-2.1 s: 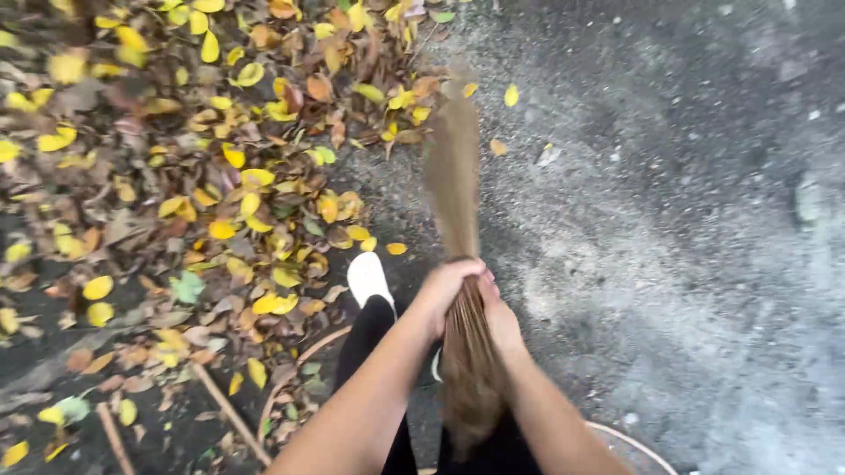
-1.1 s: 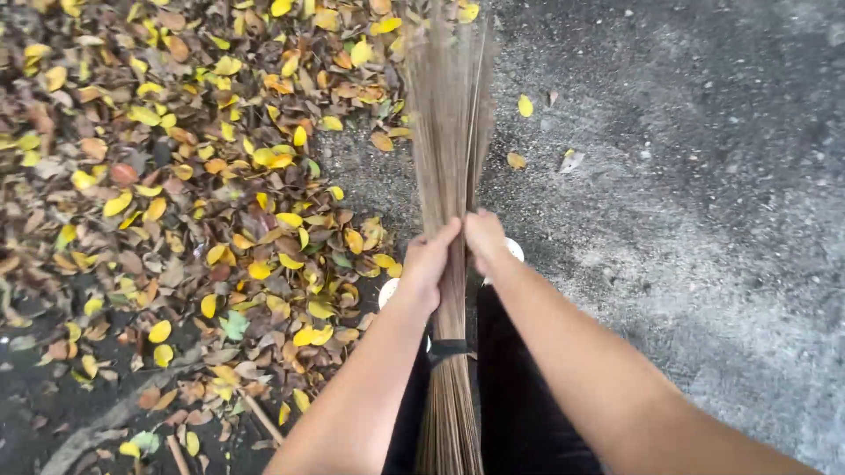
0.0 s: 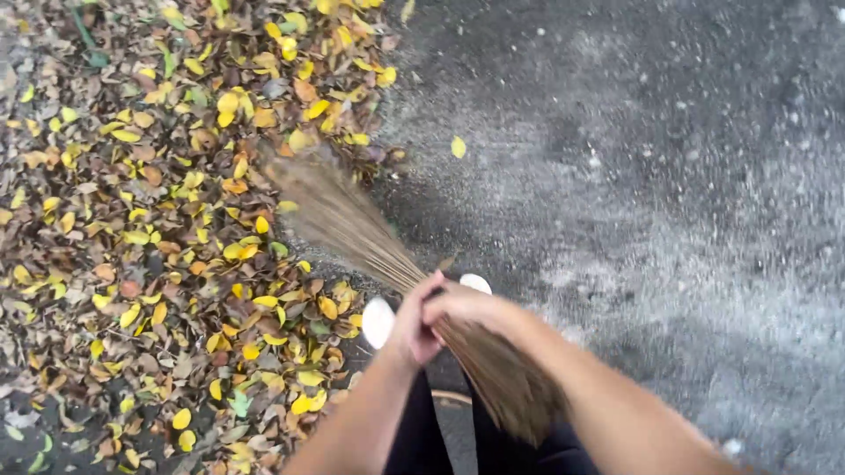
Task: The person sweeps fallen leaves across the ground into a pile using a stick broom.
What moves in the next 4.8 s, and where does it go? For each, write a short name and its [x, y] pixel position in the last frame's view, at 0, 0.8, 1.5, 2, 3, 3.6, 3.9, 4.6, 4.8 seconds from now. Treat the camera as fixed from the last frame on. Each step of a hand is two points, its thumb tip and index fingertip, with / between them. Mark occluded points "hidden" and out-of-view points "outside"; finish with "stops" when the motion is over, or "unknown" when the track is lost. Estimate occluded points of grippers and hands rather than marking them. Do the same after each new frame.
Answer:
stick broom: [407, 277] [259, 176] [200, 109] [289, 21] outside outside outside outside outside
pile of yellow and brown leaves: [172, 237] [42, 174] [36, 141] [89, 34] outside [17, 50] outside outside outside
left hand: [436, 270]/[456, 285] [281, 189]/[303, 191] [213, 111]/[242, 110] [291, 30]/[308, 34] outside outside outside outside outside/[279, 3]
right hand: [426, 317]/[423, 315] [284, 207]/[285, 212] [230, 132]/[235, 142] [275, 14]/[286, 35] outside outside outside outside outside

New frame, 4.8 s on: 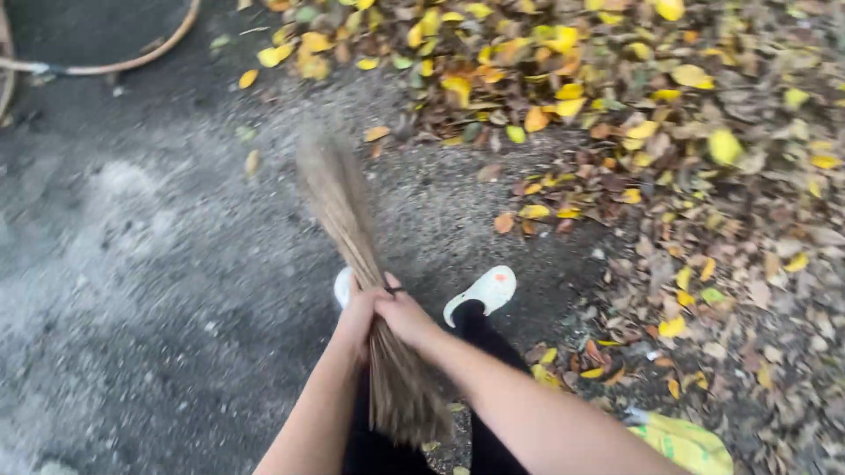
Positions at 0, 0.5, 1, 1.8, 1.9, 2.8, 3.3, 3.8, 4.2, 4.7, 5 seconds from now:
stick broom: [371, 277] [353, 240] [295, 215] [220, 136] [279, 105] [344, 57] [320, 48] outside outside outside outside
pile of yellow and brown leaves: [621, 92] [535, 59] [450, 44] outside outside outside outside outside outside outside outside
left hand: [385, 294]/[379, 272] [349, 288]/[360, 231] [290, 233]/[306, 195] [213, 115]/[219, 124] [273, 85]/[281, 92] [357, 70]/[373, 78] [343, 27]/[349, 47] outside/[591, 9] outside/[500, 8] outside outside
right hand: [375, 298]/[367, 275] [332, 286]/[328, 278] [261, 233]/[279, 219] [235, 138]/[239, 157] [291, 112]/[293, 131] [325, 50]/[330, 63] [337, 62]/[331, 74] outside [477, 6]/[471, 21] outside outside

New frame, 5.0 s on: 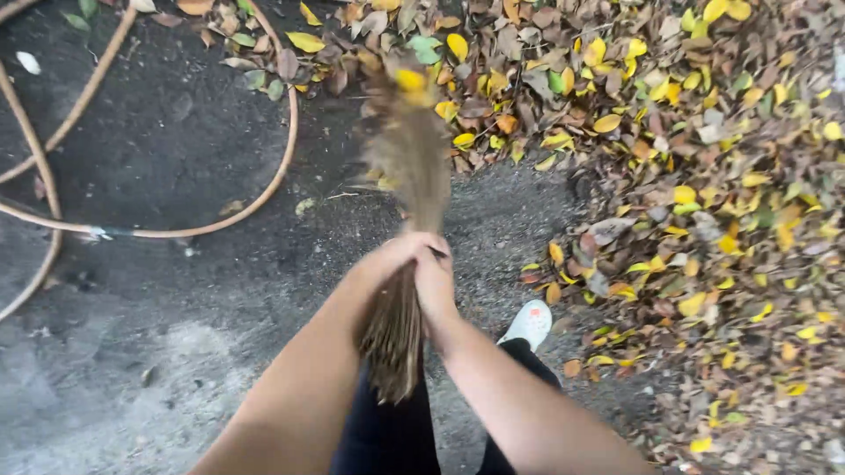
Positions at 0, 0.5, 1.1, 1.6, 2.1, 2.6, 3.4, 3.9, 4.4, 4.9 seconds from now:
stick broom: [416, 235] [404, 261] [337, 301] [242, 302] [316, 253] [442, 295] [682, 248] [668, 266] outside outside
pile of yellow and brown leaves: [673, 145] [614, 109] [556, 145] [474, 119] [474, 119] [474, 119] outside outside outside outside
left hand: [433, 244]/[441, 235] [426, 257]/[432, 258] [346, 325]/[354, 296] [254, 291]/[281, 292] [341, 248]/[351, 254] [469, 291]/[445, 282] [690, 260]/[689, 272] [715, 272]/[698, 281] outside/[840, 383] outside
right hand: [418, 244]/[420, 234] [411, 265]/[405, 267] [329, 333]/[350, 310] [236, 300]/[250, 294] [327, 253]/[311, 267] [458, 305]/[445, 335] [691, 257]/[675, 250] [660, 269]/[634, 263] outside/[844, 384] outside

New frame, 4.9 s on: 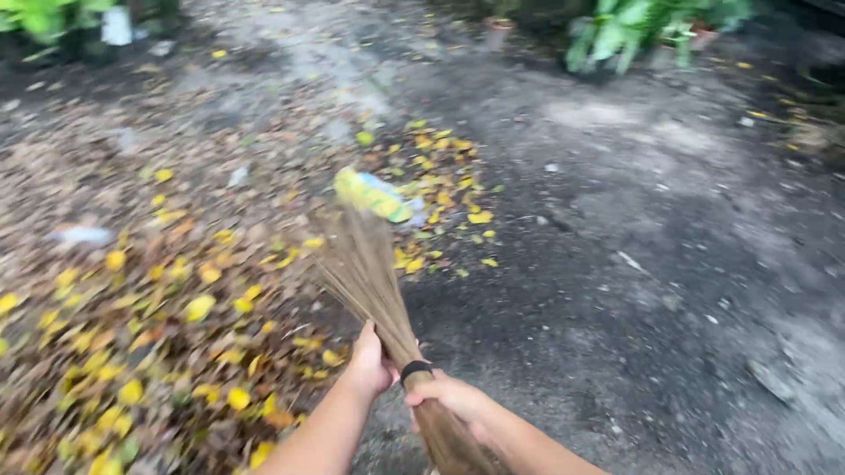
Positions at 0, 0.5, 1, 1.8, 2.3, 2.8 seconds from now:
stick broom: [403, 350] [557, 282] [572, 227] [604, 224] [508, 247] [541, 199]
left hand: [372, 317]/[402, 326] [523, 251]/[546, 257] [579, 207]/[572, 219] [549, 226]/[547, 230] [512, 235]/[521, 245] [539, 198]/[545, 199]
right hand: [409, 401]/[404, 373] [577, 315]/[566, 327] [585, 221]/[570, 234] [597, 228]/[602, 224] [506, 257]/[495, 255] [535, 198]/[535, 203]

